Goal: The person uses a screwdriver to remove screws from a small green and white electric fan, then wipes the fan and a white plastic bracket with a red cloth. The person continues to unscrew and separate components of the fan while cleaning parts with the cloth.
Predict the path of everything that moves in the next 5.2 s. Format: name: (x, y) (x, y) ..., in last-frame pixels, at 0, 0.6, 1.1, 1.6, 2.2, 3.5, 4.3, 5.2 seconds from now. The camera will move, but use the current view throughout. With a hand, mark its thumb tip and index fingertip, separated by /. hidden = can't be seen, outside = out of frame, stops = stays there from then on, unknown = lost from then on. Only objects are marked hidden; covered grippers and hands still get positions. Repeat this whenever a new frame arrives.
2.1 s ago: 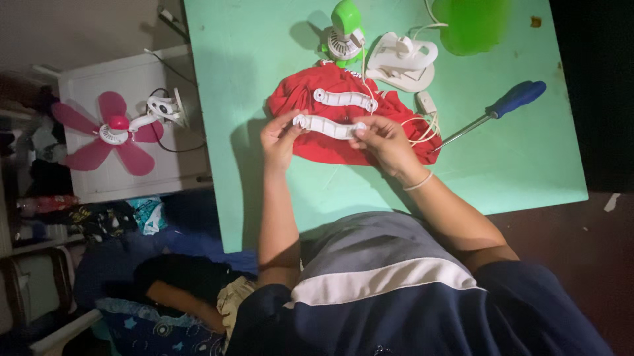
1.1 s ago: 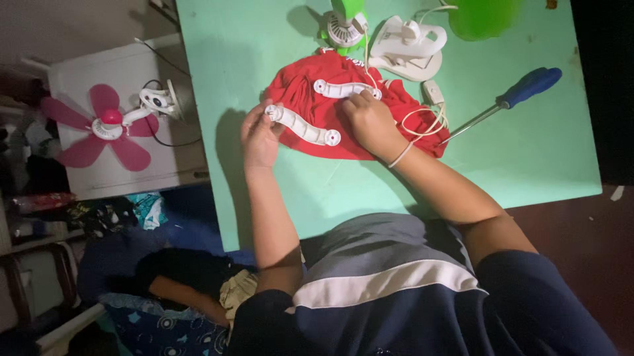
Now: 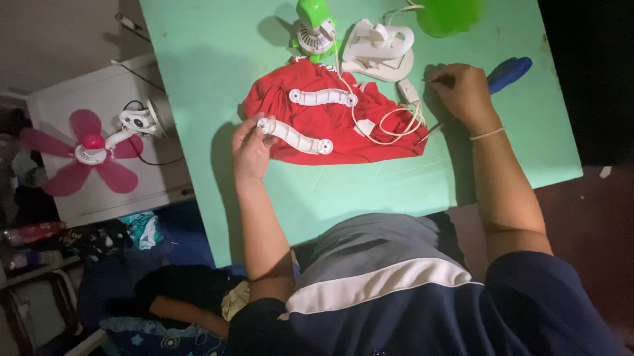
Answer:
white curved plastic bracket: (294, 138) (295, 140) (294, 142) (296, 146) (302, 146) (338, 159) (349, 129) (349, 137)
white curved plastic bracket: (323, 97) (323, 97) (303, 93) (330, 66) (343, 85) stops
left hand: (259, 129)/(260, 116) (260, 130)/(261, 117) (257, 132)/(259, 117) (260, 135)/(262, 121) (268, 133)/(271, 120) (310, 138)/(314, 126) (317, 110)/(323, 95) (331, 119)/(333, 104)
right hand: (437, 84)/(435, 76) (442, 72)/(441, 64) (320, 98)/(309, 86) (333, 97)/(331, 87) (365, 94)/(366, 90) (330, 133)/(320, 136) (338, 102)/(324, 110) (345, 108)/(335, 110)

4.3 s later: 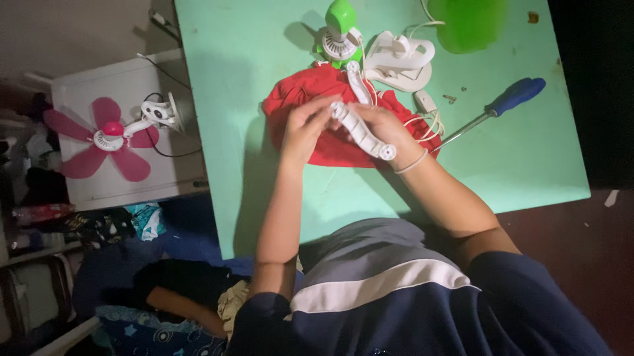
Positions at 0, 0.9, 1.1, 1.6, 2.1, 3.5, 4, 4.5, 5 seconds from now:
white curved plastic bracket: (361, 133) (360, 141) (360, 146) (358, 139) (359, 135) (336, 142) (332, 135) (337, 134) (330, 130)
small metal screw: hidden hidden hidden (338, 114) (345, 113) hidden hidden hidden (455, 75)
left hand: (331, 113)/(338, 99) (344, 123)/(347, 107) (340, 124)/(345, 112) (337, 119)/(335, 107) (342, 115)/(339, 110) (329, 122)/(334, 106) (321, 118)/(325, 100) (327, 111)/(323, 98) (320, 110)/(317, 96)
right hand: (353, 106)/(338, 114) (359, 112)/(349, 114) (358, 116)/(348, 118) (356, 118)/(348, 110) (352, 123)/(353, 107) (437, 94)/(438, 90) (472, 78)/(470, 73) (448, 81)/(446, 73) (354, 111)/(356, 94)

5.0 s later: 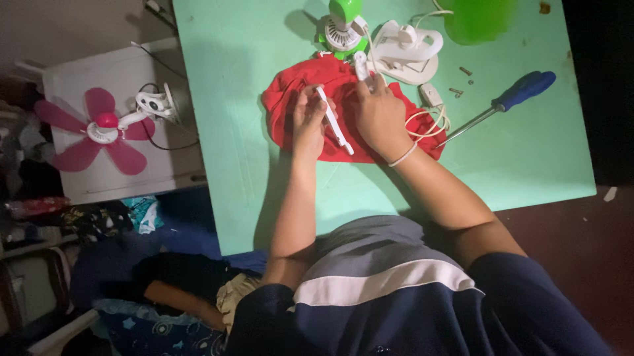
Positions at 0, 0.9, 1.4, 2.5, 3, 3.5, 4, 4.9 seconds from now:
white curved plastic bracket: (334, 122) (333, 123) (329, 130) (316, 127) (323, 122) (322, 118) (320, 115) (314, 104)
white curved plastic bracket: (364, 75) (356, 95) (348, 101) (323, 116) (324, 110) (331, 100) (325, 109) (339, 121)
left hand: (324, 101)/(321, 87) (322, 102)/(321, 87) (313, 94)/(319, 85) (289, 94)/(308, 80) (302, 97)/(312, 74) (293, 97)/(305, 71) (299, 93)/(294, 74) (317, 97)/(318, 90)
right hand: (359, 103)/(361, 85) (361, 111)/(368, 91) (372, 107)/(360, 102) (347, 132)/(333, 134) (338, 145)/(335, 127) (342, 131)/(339, 116) (342, 129)/(341, 112) (349, 98)/(345, 87)

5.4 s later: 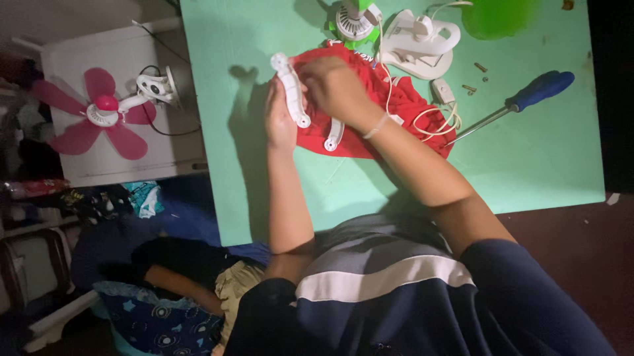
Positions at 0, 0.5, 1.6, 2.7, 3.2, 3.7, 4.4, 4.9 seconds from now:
white curved plastic bracket: (291, 91) (269, 87) (343, 94) (350, 97) (316, 56) (324, 88) (297, 70) (291, 72)
red cloth: (367, 99) (335, 96) (368, 85) (382, 91) (390, 94) (377, 93) (371, 89) (360, 86)
left hand: (275, 83)/(289, 62) (257, 84)/(264, 64) (344, 106)/(341, 88) (353, 106)/(344, 89) (315, 80)/(324, 67) (320, 82)/(321, 65) (296, 82)/(310, 63) (284, 83)/(295, 65)
right hand: (310, 85)/(303, 74) (347, 69)/(348, 65) (358, 77)/(352, 82) (379, 71)/(356, 63) (340, 109)/(333, 78) (359, 96)/(353, 66) (333, 125)/(316, 100) (330, 132)/(316, 108)

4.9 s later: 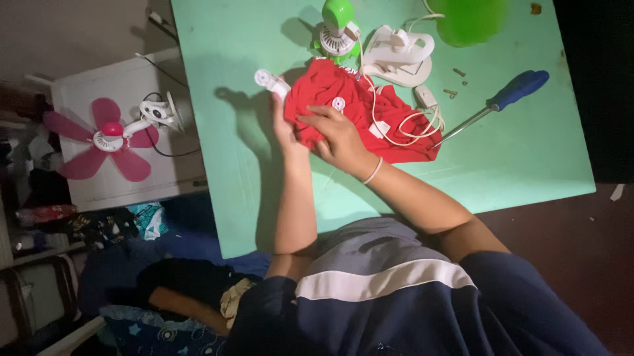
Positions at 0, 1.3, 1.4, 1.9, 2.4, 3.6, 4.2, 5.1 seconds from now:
white curved plastic bracket: (278, 88) (307, 97) (312, 100) (329, 111) (335, 113) (319, 107) (321, 101) (327, 108)
red cloth: (332, 96) (334, 101) (338, 100) (345, 108) (349, 108) (343, 108) (345, 105) (351, 104)
left hand: (272, 99)/(282, 81) (309, 104)/(311, 76) (318, 106)/(319, 82) (330, 110)/(327, 89) (333, 109)/(331, 87) (310, 102)/(306, 87) (316, 98)/(320, 101) (312, 101)/(318, 102)
right hand: (319, 142)/(304, 120) (321, 106)/(317, 96) (326, 105)/(320, 94) (333, 100)/(323, 89) (339, 94)/(329, 87) (340, 111)/(334, 109) (339, 119)/(330, 112) (343, 90)/(336, 84)

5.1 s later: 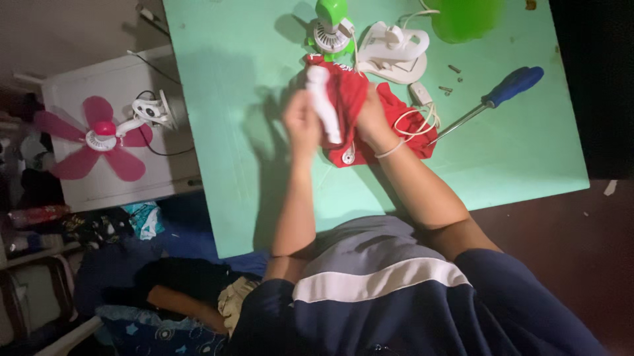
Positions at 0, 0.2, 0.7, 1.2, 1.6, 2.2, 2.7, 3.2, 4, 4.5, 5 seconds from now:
white curved plastic bracket: (325, 105) (283, 115) (282, 137) stops
white curved plastic bracket: (349, 154) (349, 154) (349, 154) (339, 128) (334, 125) (296, 95) (321, 91) (315, 116) (336, 145) (325, 113) (328, 97)
red cloth: (349, 101) (347, 97) (336, 127) (349, 140) (345, 135) (359, 108) (343, 105) (347, 105) (334, 96) (361, 92) (346, 102)
left hand: (309, 97)/(315, 98) (274, 100)/(280, 105) (306, 79)/(306, 76) (341, 126)/(339, 100) (326, 126)/(332, 111) (271, 74)/(273, 77) (327, 100)/(331, 85) (305, 104)/(308, 89) (324, 107)/(327, 85) (310, 104)/(325, 95) (326, 111)/(328, 88)
right hand: (341, 86)/(334, 80) (372, 61)/(348, 60) (331, 127)/(309, 116) (332, 152)/(316, 141) (323, 146)/(305, 145) (361, 84)/(329, 73) (333, 114)/(327, 110) (350, 99)/(340, 78) (334, 110)/(333, 81) (381, 69)/(355, 59) (330, 115)/(328, 91)

